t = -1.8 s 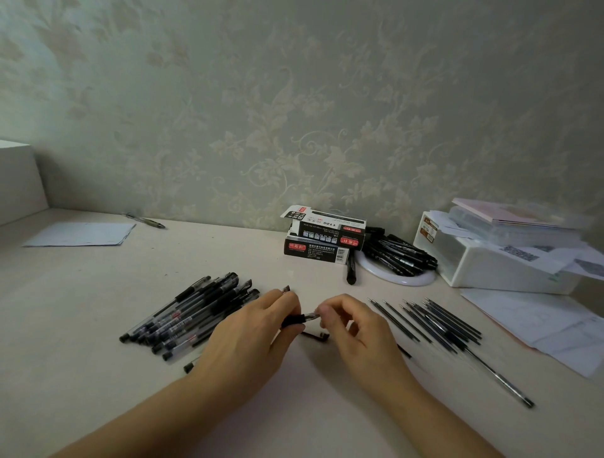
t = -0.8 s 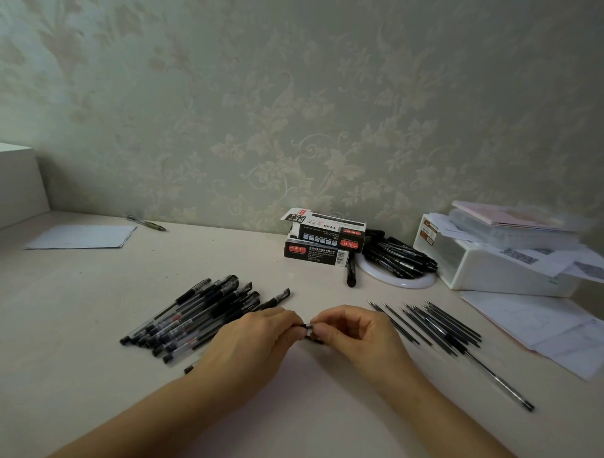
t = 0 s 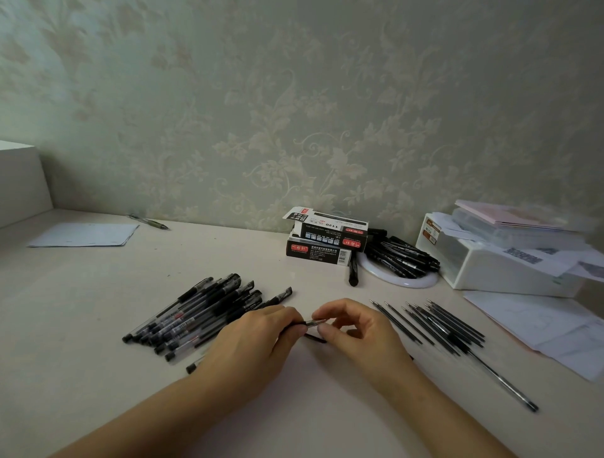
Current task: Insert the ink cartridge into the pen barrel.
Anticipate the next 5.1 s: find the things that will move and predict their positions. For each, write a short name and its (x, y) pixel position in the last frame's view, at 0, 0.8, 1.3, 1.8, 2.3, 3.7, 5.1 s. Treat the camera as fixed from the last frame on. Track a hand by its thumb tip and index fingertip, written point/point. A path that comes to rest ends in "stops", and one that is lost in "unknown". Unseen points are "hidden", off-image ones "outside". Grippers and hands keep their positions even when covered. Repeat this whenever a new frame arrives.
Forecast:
clear pen barrel with black grip: (293, 325) (292, 323) (293, 309) (270, 303) (225, 299) (237, 310) (285, 316)
thin ink cartridge: hidden (312, 319) (312, 299) (399, 295) (367, 319) hidden hidden
left hand: (305, 324)/(305, 330) (302, 320)/(314, 312) (300, 312)/(319, 294) (285, 304)/(288, 286) (231, 299)/(227, 304) (240, 313)/(223, 321) (310, 317)/(303, 310)
right hand: (315, 327)/(312, 317) (331, 321)/(323, 322) (320, 297)/(309, 302) (413, 267)/(405, 271) (369, 310)/(368, 312) (359, 306)/(355, 303) (328, 298)/(317, 306)

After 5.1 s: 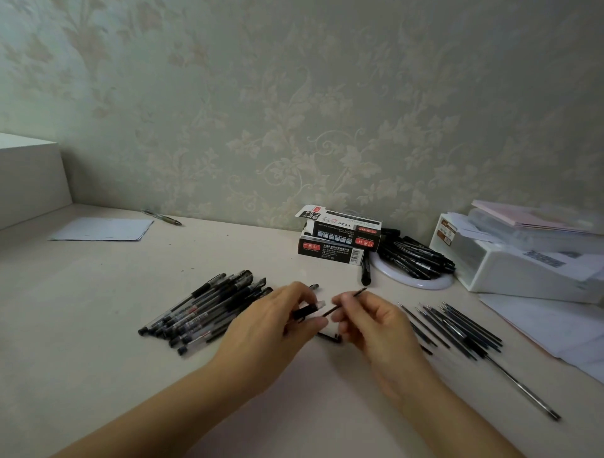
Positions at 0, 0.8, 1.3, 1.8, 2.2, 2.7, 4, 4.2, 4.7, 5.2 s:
clear pen cap with black clip: (329, 337) (329, 337) (329, 337) (329, 337) (329, 337) (329, 337) (329, 337) (329, 337) (332, 319) (319, 325)
small metal pen tip: (341, 325) (341, 325) (341, 325) (339, 325) (328, 312) (324, 320) (324, 318) (318, 309) (312, 315) hidden
black ink cartridge: (340, 304) (359, 296) (352, 296) (322, 308) (320, 314) hidden hidden hidden hidden hidden
left hand: (324, 315)/(317, 309) (318, 311)/(323, 308) (319, 312)/(325, 307) (313, 314)/(321, 307) (314, 317)/(323, 310) (320, 322)/(319, 319) (316, 318)/(323, 313) (306, 312)/(313, 305) (301, 314)/(309, 308) (314, 320)/(320, 317)
right hand: (342, 297)/(330, 305) (379, 283)/(362, 289) (363, 284)/(349, 293) (337, 324)/(335, 324) (333, 311)/(327, 307) (326, 313)/(324, 329) (324, 311)/(326, 333) (332, 306)/(331, 313) (333, 319)/(331, 315) (321, 329)/(320, 323)

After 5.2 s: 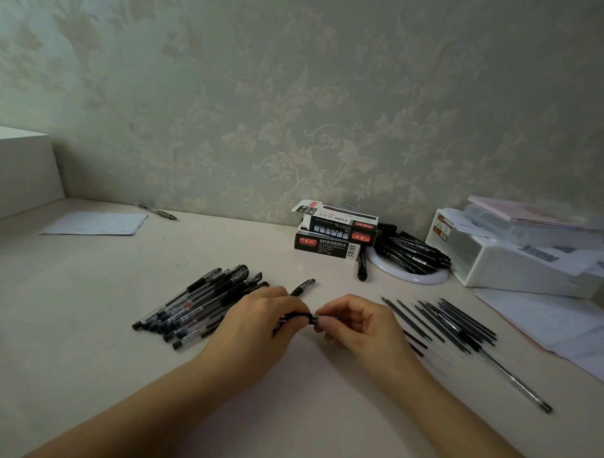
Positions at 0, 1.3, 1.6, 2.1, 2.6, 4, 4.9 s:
clear pen cap with black clip: (315, 319) (309, 305) (312, 305) hidden hidden hidden hidden
clear pen barrel with black grip: (505, 372) (505, 372) (498, 351) (373, 302) (321, 298) (318, 305) (309, 305)
clear pen cap with black clip: hidden hidden hidden (367, 256) (331, 306) hidden hidden
left hand: (310, 314)/(316, 311) (306, 307)/(306, 287) (314, 312)/(316, 296) (314, 290)/(309, 312) (326, 311)/(316, 320) (323, 317)/(319, 314) (318, 312)/(318, 313)
right hand: (317, 324)/(316, 317) (456, 323)/(463, 322) (447, 324)/(460, 328) (361, 268)/(351, 270) (329, 298)/(324, 309) (326, 306)/(322, 319) (325, 308)/(324, 302)

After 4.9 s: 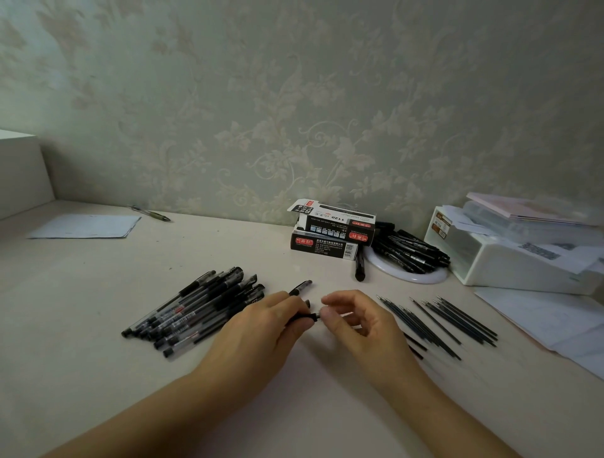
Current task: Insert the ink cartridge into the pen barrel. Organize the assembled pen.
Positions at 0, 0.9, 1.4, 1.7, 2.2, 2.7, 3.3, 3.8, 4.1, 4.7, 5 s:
clear pen barrel with black grip: (298, 318) (290, 309) (291, 309) (300, 314) (289, 306) (287, 308) (249, 284) (199, 278) (202, 281) (192, 276) (191, 278)
small metal pen tip: (319, 316) (333, 311) (320, 339) stops
thin ink cartridge: hidden (315, 303) (317, 302) (322, 312) (392, 276) (371, 313) hidden hidden hidden hidden hidden
bunch of black gel pens: (194, 310) (194, 310) (194, 310) (194, 310) (194, 310) (194, 310) (194, 310) (217, 314) (224, 318) stops
left hand: (314, 316)/(314, 316) (301, 307)/(301, 310) (305, 307)/(304, 308) (314, 316)/(319, 315) (301, 306)/(302, 303) (297, 307)/(299, 303) (250, 279)/(252, 278) (215, 301)/(204, 291) (218, 305)/(211, 292) (195, 290)/(201, 283) (197, 300)/(196, 288)
right hand: (321, 312)/(320, 305) (334, 310)/(335, 315) (313, 328)/(324, 320) (321, 309)/(315, 305) (399, 268)/(387, 275) (367, 307)/(361, 299) (330, 307)/(321, 294) (233, 313)/(216, 303) (253, 316)/(244, 315) (264, 308)/(215, 293) (291, 311)/(240, 300)

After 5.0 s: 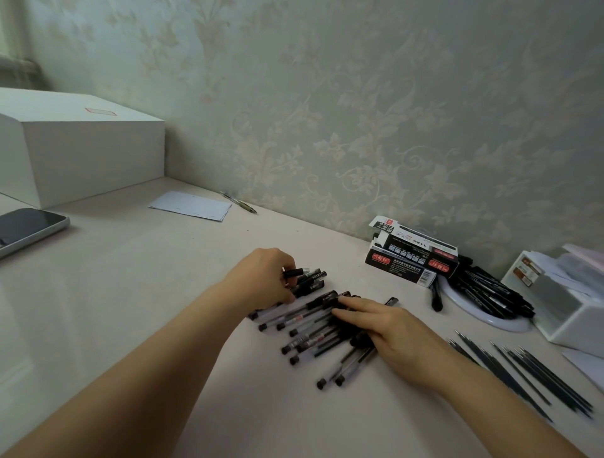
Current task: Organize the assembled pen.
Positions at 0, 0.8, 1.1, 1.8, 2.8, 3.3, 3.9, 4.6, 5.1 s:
clear pen barrel with black grip: (292, 274) (290, 279) (296, 281) (324, 286) (392, 322) (394, 323) (394, 329) (386, 333) (382, 335)
small metal pen tip: (407, 361) (407, 361) (407, 361) (407, 361) (407, 361) (407, 361) (415, 345) (425, 327) (408, 336)
black ink cartridge: (332, 346) (332, 346) (345, 358) hidden (487, 320) (484, 324) (450, 331) (444, 338) hidden
bunch of black gel pens: (307, 317) (316, 320) (316, 320) (307, 329) (295, 301) stops
left hand: (291, 294)/(291, 283) (296, 296)/(292, 287) (306, 296)/(298, 287) (333, 293)/(315, 308) (410, 329)/(415, 323) (404, 324)/(417, 320) (406, 328)/(410, 316) (401, 331)/(415, 330) (402, 339)/(410, 330)
right hand: (376, 325)/(330, 304) (389, 345)/(376, 330) (354, 348)/(347, 343) (356, 316)/(348, 324) (451, 310)/(444, 312) (451, 314)/(445, 315) (396, 346)/(399, 334) (423, 330)/(423, 324) (407, 342)/(405, 332)

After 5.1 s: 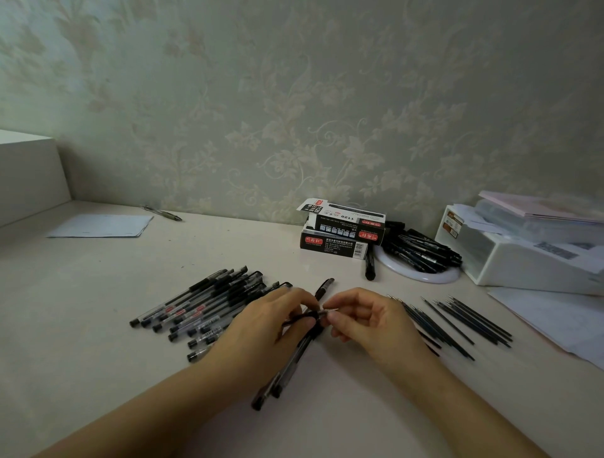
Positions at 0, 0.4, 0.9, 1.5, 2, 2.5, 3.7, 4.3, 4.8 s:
clear pen barrel with black grip: (299, 352) (299, 352) (299, 352) (299, 352) (299, 352) (299, 352) (299, 352) (322, 328) hidden
clear pen barrel with black grip: (298, 318) (303, 320) (301, 317) (300, 314) (297, 310) (293, 313) (294, 305) (326, 321) hidden
clear pen cap with black clip: hidden hidden hidden hidden (359, 327) (346, 307) (315, 304) (336, 311) hidden
capped black gel pen: (293, 347) (293, 347) (293, 347) (293, 347) (293, 347) (293, 347) (293, 347) (320, 291) (289, 283)
left hand: (317, 317)/(326, 306) (317, 320)/(329, 309) (314, 318)/(326, 307) (314, 317)/(326, 307) (307, 312)/(318, 299) (306, 314)/(316, 302) (304, 305)/(306, 302) (335, 319)/(334, 298) (304, 303)/(307, 299)
right hand: (328, 318)/(323, 309) (332, 303)/(333, 330) (324, 312)/(324, 316) (324, 307)/(326, 326) (344, 321)/(351, 319) (335, 317)/(332, 306) (322, 305)/(319, 294) (371, 266)/(365, 268) (360, 274)/(355, 273)

